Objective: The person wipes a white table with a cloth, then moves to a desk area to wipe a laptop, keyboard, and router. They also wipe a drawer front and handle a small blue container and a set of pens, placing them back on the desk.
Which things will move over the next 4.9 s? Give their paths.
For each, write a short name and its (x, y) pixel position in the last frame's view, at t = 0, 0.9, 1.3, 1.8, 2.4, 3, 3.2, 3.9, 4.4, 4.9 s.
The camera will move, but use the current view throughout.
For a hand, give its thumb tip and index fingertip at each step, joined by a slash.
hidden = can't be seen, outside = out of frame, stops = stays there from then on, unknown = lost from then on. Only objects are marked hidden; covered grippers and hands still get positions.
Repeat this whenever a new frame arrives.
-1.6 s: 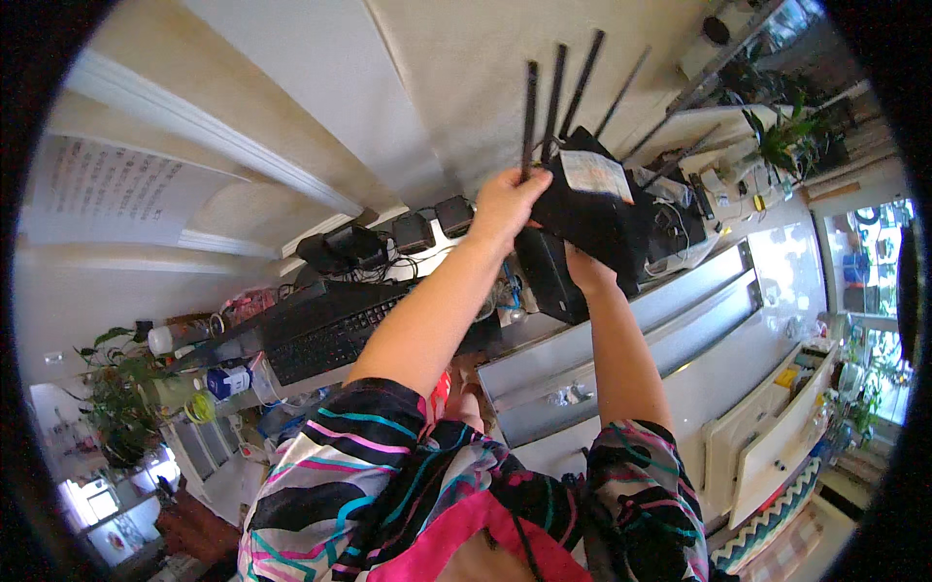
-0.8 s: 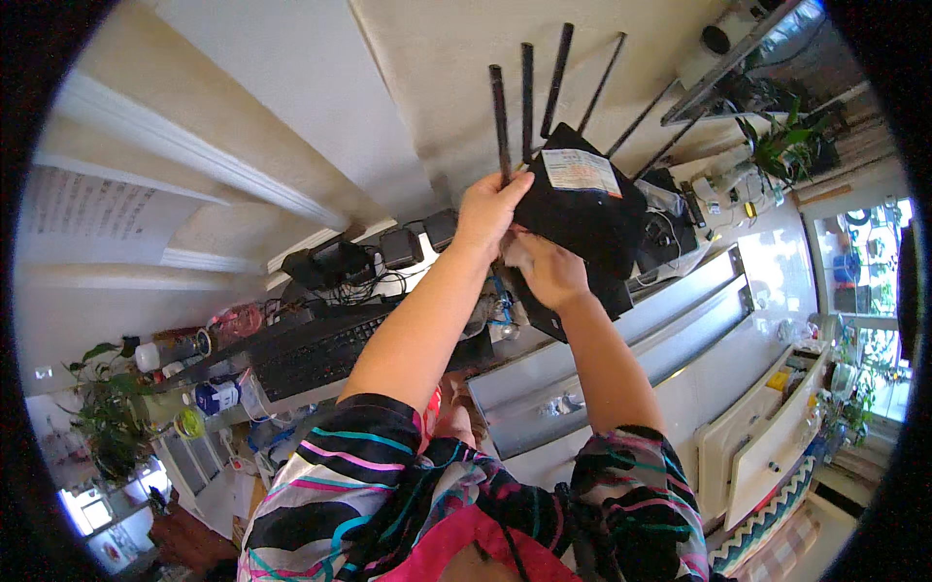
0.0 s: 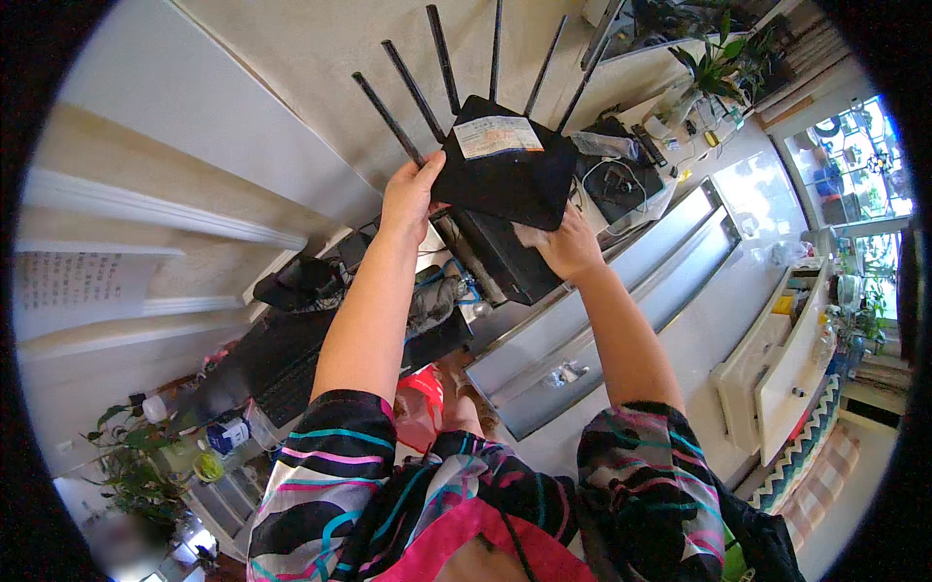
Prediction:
black router with antennas: (504, 164) (498, 164) (494, 164) (495, 165) (474, 171) (494, 178) stops
pinkish-brown cloth: (530, 233) (543, 285) (592, 166) (519, 244) (482, 149) (549, 303) (543, 329) (567, 369) (430, 421) (338, 474)
clear plastic bottle with blue handle: (444, 295) (444, 295) (444, 295) (444, 295) (444, 295) (416, 309) (420, 308) (407, 386) (371, 525) (354, 547)
left hand: (442, 155)/(444, 157) (448, 176)/(441, 170) (444, 197)/(425, 185) (453, 204)/(431, 186) (458, 210)/(443, 197) (450, 315)/(431, 268) (434, 314)/(426, 275) (438, 382)/(417, 345) (384, 511)/(368, 511) (357, 532)/(361, 529)
right hand: (540, 235)/(530, 207) (544, 320)/(533, 293) (588, 173)/(572, 160) (525, 284)/(502, 250) (496, 171)/(476, 140) (550, 324)/(544, 298) (543, 346)/(538, 320) (564, 380)/(563, 353) (427, 429)/(414, 400) (338, 479)/(322, 462)

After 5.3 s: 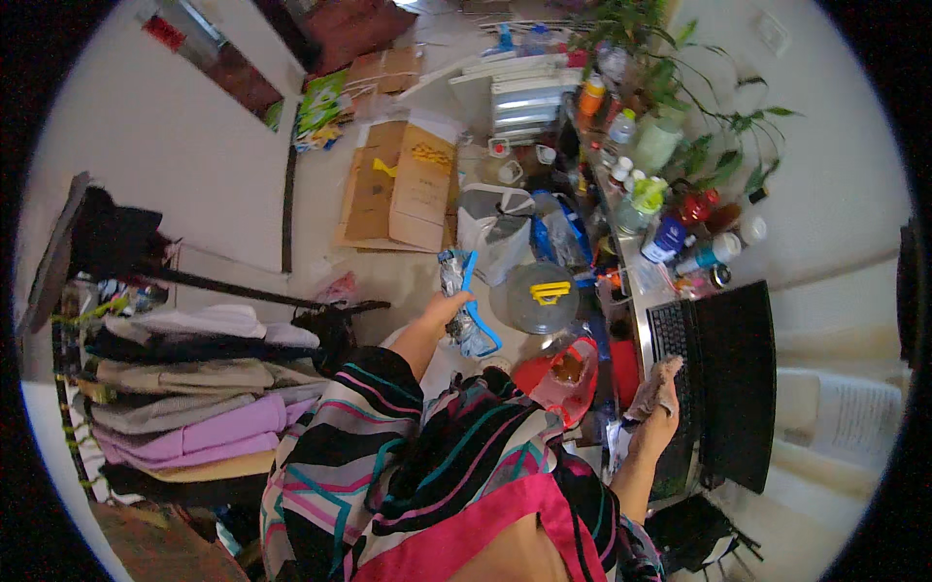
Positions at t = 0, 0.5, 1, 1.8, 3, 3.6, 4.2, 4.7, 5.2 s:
pinkish-brown cloth: (654, 390) (626, 346) (612, 328) (589, 326) (637, 343) (666, 473) (683, 455) (683, 505) outside
clear plastic bottle with blue handle: (463, 304) (434, 306) (537, 215) hidden hidden hidden hidden hidden hidden
left hand: (472, 295)/(463, 295) (437, 287)/(441, 295) (545, 213)/(527, 220) (599, 168)/(603, 169) (646, 307)/(648, 318) (693, 467)/(691, 463) (687, 489)/(686, 480) (656, 528)/(673, 522) (662, 550)/(671, 550)
right hand: (665, 386)/(667, 366) (638, 337)/(637, 319) (625, 315)/(621, 312) (599, 320)/(591, 327) (653, 363)/(650, 344) (666, 490)/(675, 479) (657, 481)/(694, 482) (687, 519)/(695, 499) outside

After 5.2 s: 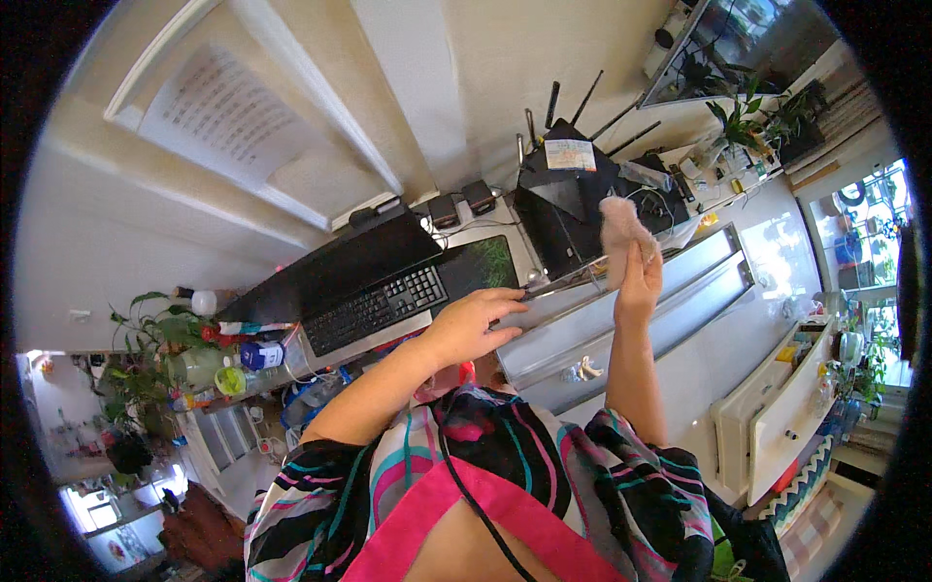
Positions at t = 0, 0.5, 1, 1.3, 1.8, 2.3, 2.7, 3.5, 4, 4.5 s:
pinkish-brown cloth: (623, 233) (591, 179) (578, 176) (551, 182) (602, 198) (601, 248) (593, 248) (603, 455) (666, 491) (727, 456)
left hand: (516, 336)/(525, 309) (525, 212)/(512, 190) (531, 181)/(521, 179) (527, 180)/(527, 181) (527, 180)/(518, 179) (522, 185)/(517, 186) (527, 260)/(525, 254) (459, 387)/(467, 382) (472, 392)/(481, 386) (554, 368)/(559, 364)
right hand: (628, 244)/(630, 226) (584, 197)/(585, 172) (577, 194)/(570, 169) (557, 203)/(544, 183) (608, 220)/(603, 198) (604, 270)/(596, 250) (587, 272)/(583, 250) (611, 469)/(619, 443) (671, 505)/(684, 483) (730, 468)/(734, 454)

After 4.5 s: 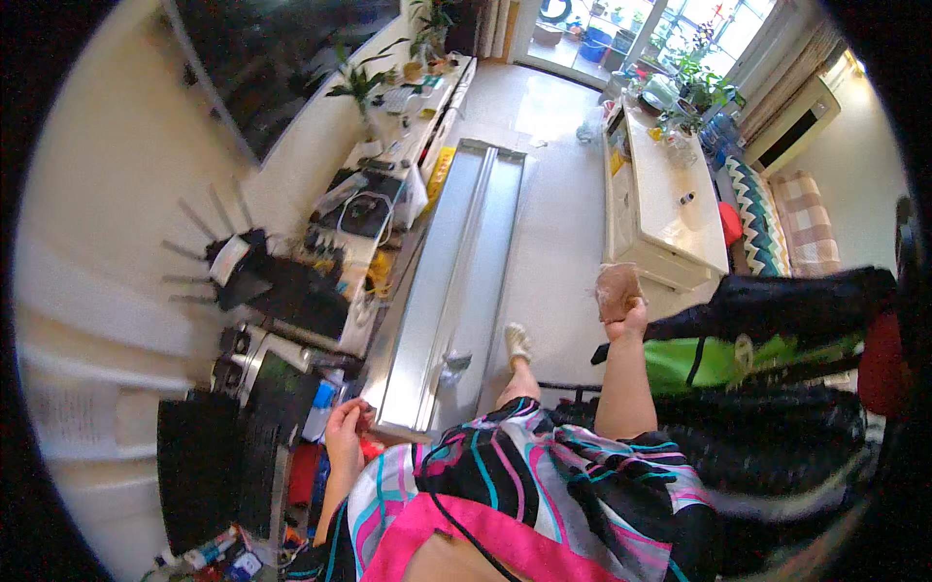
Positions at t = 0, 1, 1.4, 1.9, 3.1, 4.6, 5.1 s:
pinkish-brown cloth: (617, 291) (643, 198) (627, 172) (625, 174) (633, 190) (629, 202) (631, 192)
left hand: (356, 407)/(358, 400) (595, 173)/(588, 172) (623, 163)/(626, 167) (628, 174)/(627, 175) (634, 195)/(631, 182) (631, 211)/(632, 198) (634, 200)/(635, 189)
right hand: (633, 294)/(624, 281) (656, 200)/(644, 190) (637, 177)/(637, 172) (638, 189)/(644, 178) (633, 198)/(629, 194) (623, 217)/(628, 203) (627, 227)/(634, 211)

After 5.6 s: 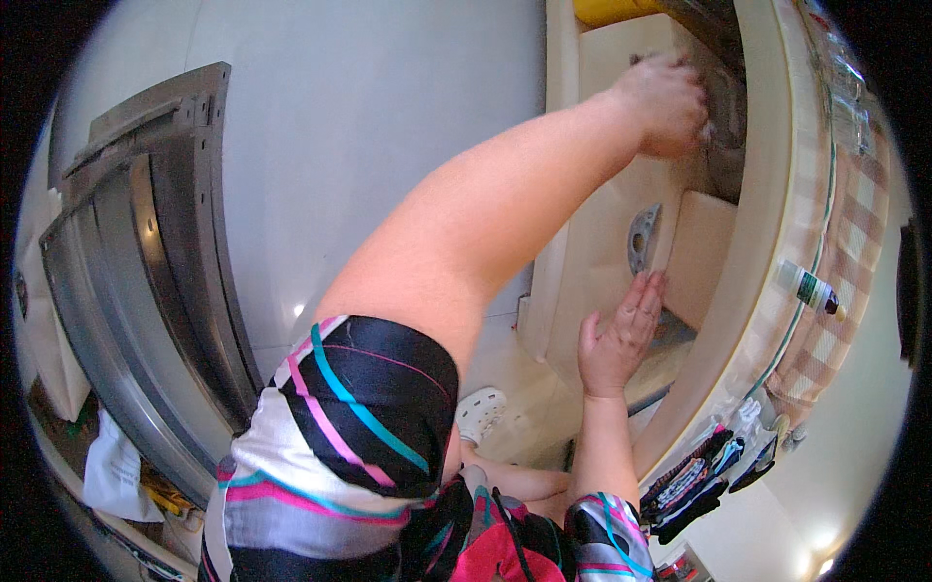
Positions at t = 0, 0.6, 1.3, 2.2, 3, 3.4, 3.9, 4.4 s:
pinkish-brown cloth: (684, 102) (673, 164) (636, 247) (594, 396) (594, 397) (503, 342) (497, 339) (579, 361)
light blue and clear pen case: (668, 329) (668, 329) (665, 328) (665, 342) (628, 332) (600, 325) (546, 287) (519, 290)
left hand: (689, 142)/(686, 120) (677, 189)/(685, 163) (617, 276)/(645, 258) (626, 372)/(645, 332) (578, 344)/(585, 305) (493, 335)/(503, 300) (426, 320)/(429, 279) (413, 322)/(421, 278)
right hand: (603, 314)/(644, 273) (600, 310)/(639, 270) (648, 315)/(676, 314) (609, 398)/(616, 376) (597, 412)/(610, 395) (493, 372)/(485, 340) (494, 367)/(493, 344) (586, 371)/(660, 297)

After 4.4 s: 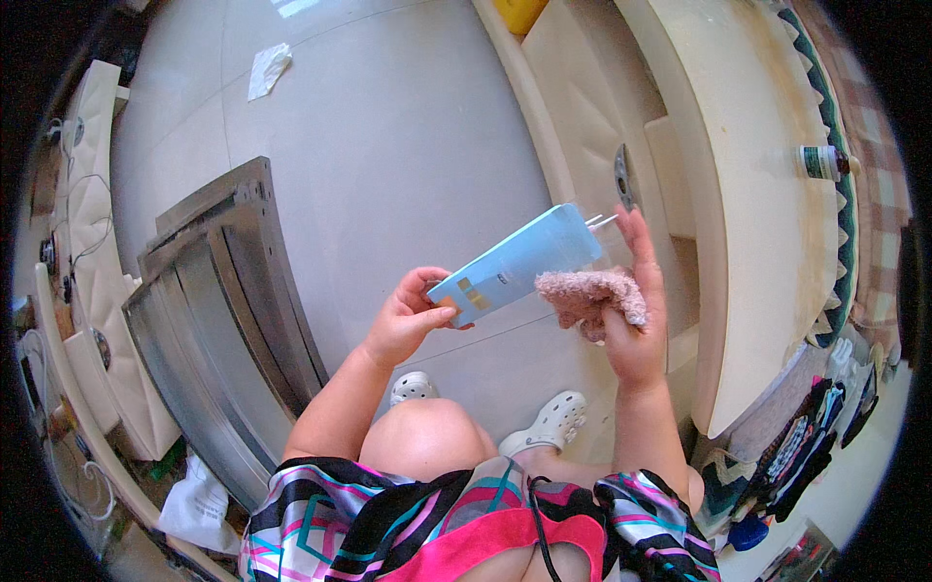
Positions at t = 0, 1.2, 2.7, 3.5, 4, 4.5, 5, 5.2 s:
light blue and clear pen case: (532, 262) hidden hidden hidden hidden (807, 569) (785, 576) (784, 573)
left hand: (450, 313)/(451, 276) (773, 547)/(798, 455) unknown

